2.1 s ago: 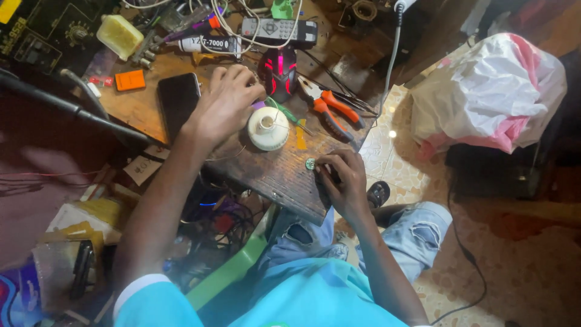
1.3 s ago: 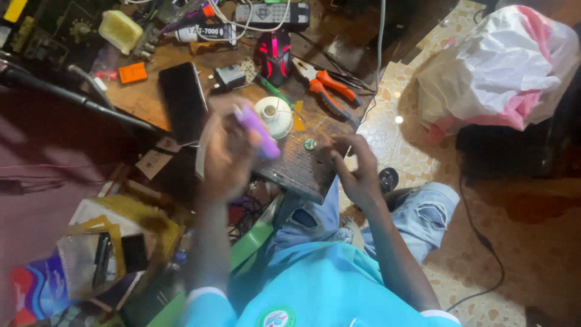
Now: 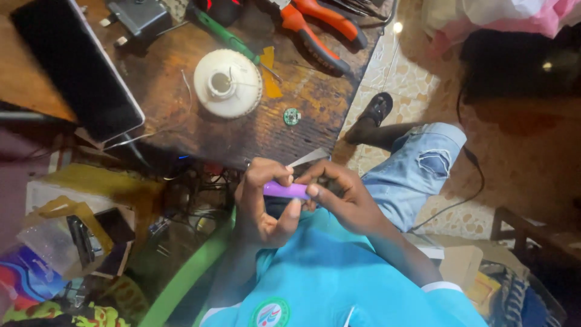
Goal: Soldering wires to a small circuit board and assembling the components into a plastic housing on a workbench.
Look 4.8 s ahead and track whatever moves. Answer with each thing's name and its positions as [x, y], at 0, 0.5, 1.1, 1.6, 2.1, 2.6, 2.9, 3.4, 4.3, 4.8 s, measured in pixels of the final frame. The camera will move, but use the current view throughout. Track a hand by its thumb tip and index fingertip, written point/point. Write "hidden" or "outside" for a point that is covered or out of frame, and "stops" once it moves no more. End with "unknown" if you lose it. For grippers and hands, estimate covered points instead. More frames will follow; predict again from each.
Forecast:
purple cylindrical battery with wire leads: [286, 191] [265, 148] [264, 148] [263, 149] [258, 147] [261, 150] [278, 155] [266, 150] [274, 147] [271, 149]
small round green circuit board: [291, 116] [291, 116] [291, 116] [292, 115] [296, 120] [295, 121] [298, 123] [300, 151] [304, 154] [302, 150]
left hand: [297, 198]/[288, 174] [264, 134]/[273, 127] [277, 125]/[270, 122] [264, 126]/[262, 128] [272, 122]/[280, 115] [274, 125]/[287, 114] [270, 124]/[286, 111] [281, 127]/[283, 128] [289, 130]/[287, 129] [288, 133]/[287, 132]
right hand: [310, 190]/[300, 185] [310, 118]/[310, 98] [292, 119]/[300, 100] [292, 115]/[292, 103] [300, 110]/[302, 117] [301, 112]/[300, 117] [303, 114]/[301, 121] [303, 150]/[299, 137] [308, 142]/[306, 150] [309, 141]/[307, 147]

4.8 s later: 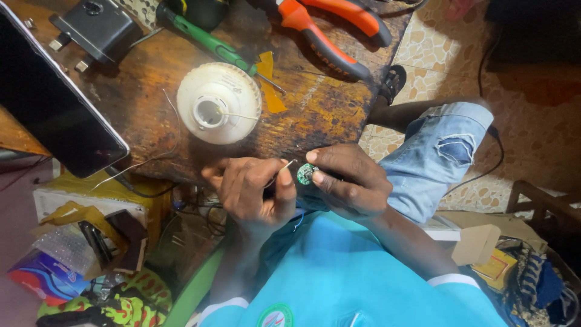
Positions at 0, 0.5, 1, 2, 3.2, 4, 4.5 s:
purple cylindrical battery with wire leads: [271, 191] [274, 185] [290, 187] hidden [262, 188] [252, 195] [273, 188]
small round green circuit board: [307, 174] [300, 170] [298, 171] [304, 165] [293, 147] [292, 151] [297, 155]
left hand: [289, 172]/[288, 165] [293, 172]/[291, 169] [291, 169]/[292, 167] [296, 173]/[294, 168] [228, 210]/[242, 193] [236, 231]/[249, 227] [293, 176]/[289, 175]
right hand: [315, 173]/[313, 179] [305, 171]/[302, 176] [299, 177]/[304, 172] [308, 171]/[308, 163] [294, 156]/[297, 155] [291, 160]/[296, 156] [305, 160]/[310, 145]

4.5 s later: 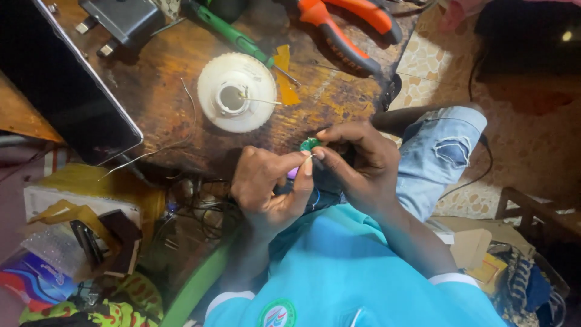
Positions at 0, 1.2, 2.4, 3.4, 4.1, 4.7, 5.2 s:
purple cylindrical battery with wire leads: [291, 173] [302, 171] hidden [266, 175] [264, 165] stops
small round green circuit board: [310, 145] [307, 131] [308, 113] stops
soldering iron with white handle: hidden hidden hidden hidden hidden [553, 191] [384, 206]
thin bent solder wire: [176, 145] [176, 145] [176, 145] [176, 145] [176, 145] [191, 130] [279, 147]
left hand: [312, 161]/[308, 159] [327, 217]/[315, 199] [327, 188]/[330, 186] [287, 176]/[286, 173] [192, 175]/[191, 171] [193, 160]/[188, 168] [277, 176]/[271, 183]
right hand: [320, 149]/[326, 133] [321, 145]/[329, 136] [344, 169]/[335, 155] outside [545, 131]/[519, 75] outside [383, 210]/[403, 199]

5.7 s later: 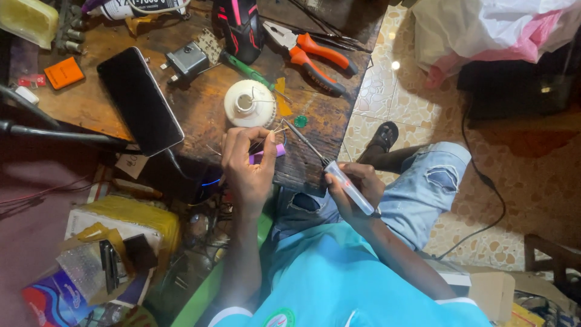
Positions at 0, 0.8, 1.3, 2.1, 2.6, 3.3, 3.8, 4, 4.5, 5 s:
soldering iron with white handle: [333, 170] [332, 169] [331, 168] [331, 167] [351, 174] [371, 169] [375, 167] stops
thin bent solder wire: [275, 133] [275, 132] [276, 131] [255, 135] [148, 82] [172, 94] stops
left hand: [271, 133]/[267, 136] [271, 135]/[269, 137] [272, 133]/[269, 136] [248, 142]/[245, 143] [206, 98]/[204, 100] [297, 155]/[275, 134] [279, 140]/[277, 134] [285, 140]/[278, 132] [289, 149]/[278, 138] [285, 143]/[281, 148]
right hand: [327, 177]/[343, 168] [326, 175]/[340, 165] [325, 174]/[338, 165] [325, 173]/[339, 165] [345, 178]/[354, 171] [371, 173]/[387, 166] [376, 169]/[388, 165] stops

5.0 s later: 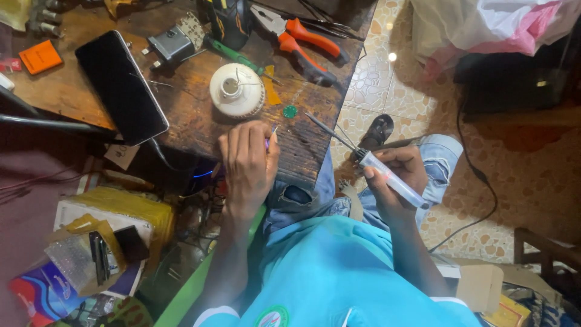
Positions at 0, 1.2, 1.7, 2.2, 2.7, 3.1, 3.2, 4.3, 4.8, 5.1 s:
purple cylindrical battery with wire leads: [267, 144] hidden [259, 136] hidden hidden hidden hidden [267, 129] [267, 130] [262, 127]
small round green circuit board: [290, 112] [290, 112] [287, 109] [301, 132] [318, 196] [314, 194] [314, 194] [312, 186] [305, 133] [299, 125]
soldering iron with white handle: [367, 159] [360, 151] [317, 96] [353, 126] [396, 217] [383, 218] [379, 219] [364, 211] [338, 134] [326, 120]
left hand: [274, 134]/[270, 139] [278, 119]/[276, 120] [275, 123]/[272, 124] [272, 125]/[270, 124] [270, 124]/[269, 124] [272, 124]/[270, 123] [272, 125]/[271, 123] [279, 125]/[275, 125] [279, 123]/[275, 125] [254, 123]/[256, 126]
right hand: [366, 163]/[380, 156] [356, 157]/[369, 145] [291, 116]/[303, 117] [312, 155]/[313, 137] [366, 231]/[341, 202] [352, 233]/[333, 202] [349, 232]/[332, 201] [332, 221]/[323, 196] [313, 173]/[309, 156] [307, 148]/[303, 138]

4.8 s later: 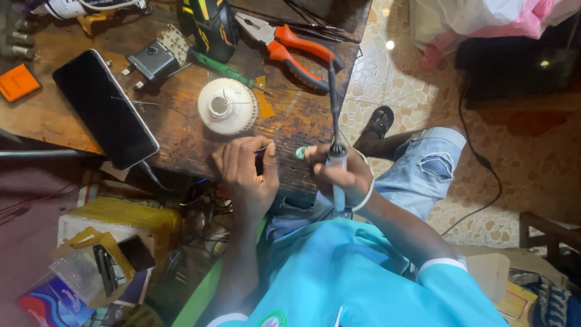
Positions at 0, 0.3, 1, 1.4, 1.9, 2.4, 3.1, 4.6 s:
small round green circuit board: [301, 153] [294, 144] [293, 125] [286, 126] [287, 119] [285, 117] [315, 168] [288, 124]
soldering iron with white handle: [337, 153] [323, 138] [316, 108] [315, 106] [326, 114] [307, 100] [376, 164] [311, 120]
left hand: [272, 145]/[269, 145] [245, 148]/[248, 148] [279, 150]/[275, 150] [279, 146]/[277, 146] [278, 145]/[277, 144] [278, 143]/[276, 142] [274, 145]/[271, 145] [270, 146]/[269, 146]
right hand: [312, 196]/[307, 178] [304, 168]/[299, 159] [300, 130]/[296, 125] [302, 121]/[299, 122] [305, 132]/[303, 127] [294, 119]/[291, 119] [351, 183]/[331, 169] [290, 136]/[288, 133]

